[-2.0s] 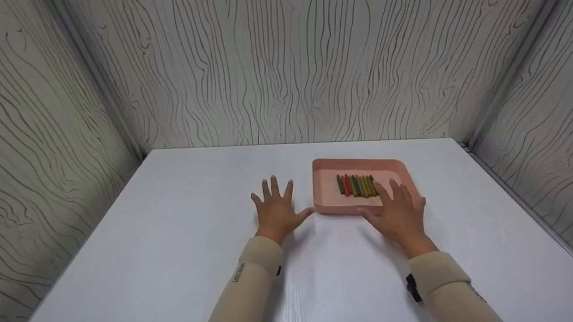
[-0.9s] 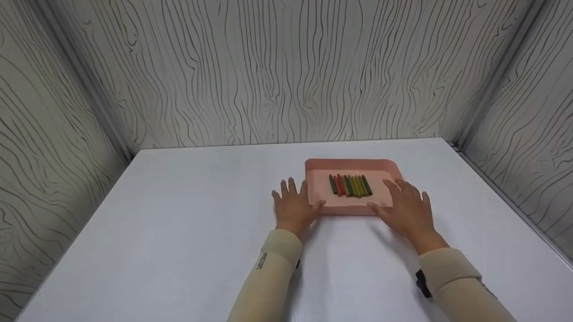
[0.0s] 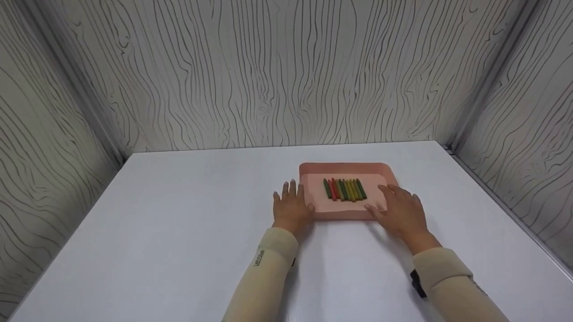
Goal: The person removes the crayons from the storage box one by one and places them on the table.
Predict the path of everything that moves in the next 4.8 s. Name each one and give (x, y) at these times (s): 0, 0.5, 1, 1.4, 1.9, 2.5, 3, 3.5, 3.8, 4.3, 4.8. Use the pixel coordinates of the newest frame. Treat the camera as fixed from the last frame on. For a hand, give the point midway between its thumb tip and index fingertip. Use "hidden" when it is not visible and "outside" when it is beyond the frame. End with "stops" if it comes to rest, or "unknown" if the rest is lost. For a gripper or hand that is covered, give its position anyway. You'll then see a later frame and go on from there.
pink plastic tray: (349, 191) (345, 197) (338, 205) (332, 214) (324, 225) (317, 235) (307, 240) (299, 245) (296, 248) stops
dark green crayon: (362, 189) (356, 194) (350, 202) (345, 210) (338, 220) (331, 229) (322, 235) (314, 238) (311, 241) (310, 243) (314, 232)
olive-brown crayon: (358, 189) (352, 195) (347, 203) (341, 211) (335, 221) (327, 230) (317, 235) (310, 239) (307, 243) stops
yellow crayon: (355, 190) (349, 195) (343, 203) (337, 211) (330, 221) (323, 230) (314, 235) (306, 240) (303, 243) stops
yellow crayon: (351, 191) (345, 196) (339, 204) (334, 212) (326, 223) (318, 232) (309, 237) (301, 242) (298, 245) stops
left hand: (314, 201) (307, 207) (299, 217) unknown
right hand: (380, 203) (376, 202) (368, 204) (360, 208) (350, 217) (340, 227) (330, 233) (323, 240) (319, 244) (316, 246) (320, 232)

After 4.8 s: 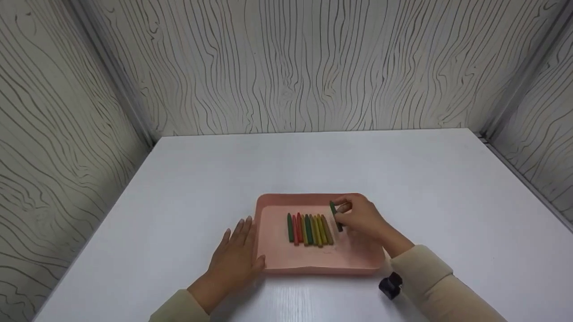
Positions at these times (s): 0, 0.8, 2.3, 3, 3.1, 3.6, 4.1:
dark green crayon: (336, 216) (389, 212) (379, 229) stops
right hand: (342, 217) (395, 214) (387, 229) (395, 206) (396, 203) (389, 192) (363, 195)

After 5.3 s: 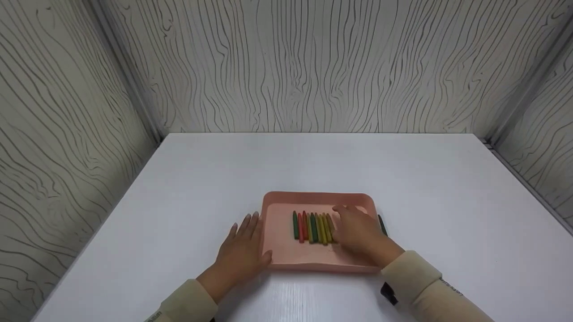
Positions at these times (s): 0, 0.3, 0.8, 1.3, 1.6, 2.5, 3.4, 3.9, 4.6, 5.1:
olive-brown crayon: (331, 225) (331, 225) (332, 225) (333, 225) (337, 215) (388, 201) (394, 225) (391, 230) stops
right hand: (341, 226) (340, 229) (337, 236) (339, 231) (342, 218) (392, 204) (398, 228) (397, 234) (399, 229) (404, 219)

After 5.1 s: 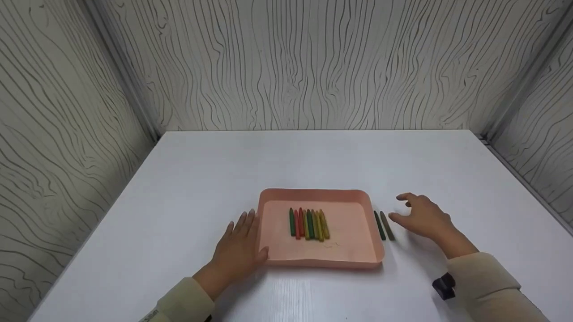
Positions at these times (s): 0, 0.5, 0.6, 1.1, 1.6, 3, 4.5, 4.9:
yellow crayon: (325, 224) (325, 224) (325, 224) (325, 224) (325, 224) (324, 224) (337, 205) (358, 196)
right hand: (400, 214) (399, 201) (398, 199) (383, 190) (363, 195) (332, 223) (344, 208) (363, 199)

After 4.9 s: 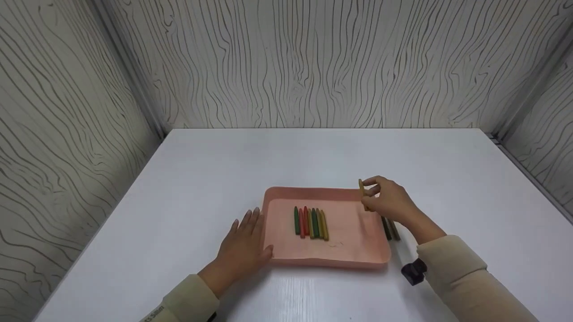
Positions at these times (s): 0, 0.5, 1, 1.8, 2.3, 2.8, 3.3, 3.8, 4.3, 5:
yellow crayon: (364, 195) (388, 193) (402, 206) (402, 224) stops
right hand: (369, 198) (394, 198) (406, 210) (408, 229) (408, 231) (408, 229) (413, 215) (415, 201) (397, 191) (361, 199)

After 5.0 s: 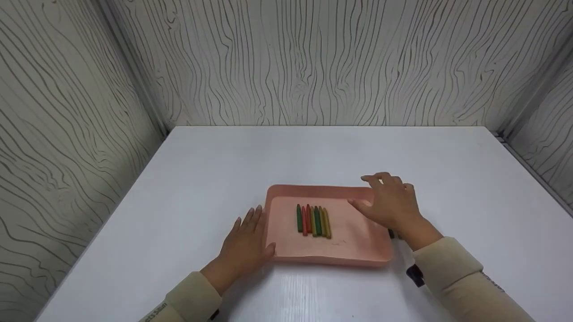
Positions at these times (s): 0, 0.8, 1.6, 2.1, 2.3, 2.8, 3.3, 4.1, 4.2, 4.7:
yellow crayon: (327, 223) (327, 223) (326, 223) (327, 224) (326, 223) (327, 222) (343, 207) (394, 198) (398, 201) (408, 213)
right hand: (364, 197) (343, 218) (334, 227) (332, 228) (334, 229) (334, 228) (349, 209) (399, 202) (403, 204) (413, 217)

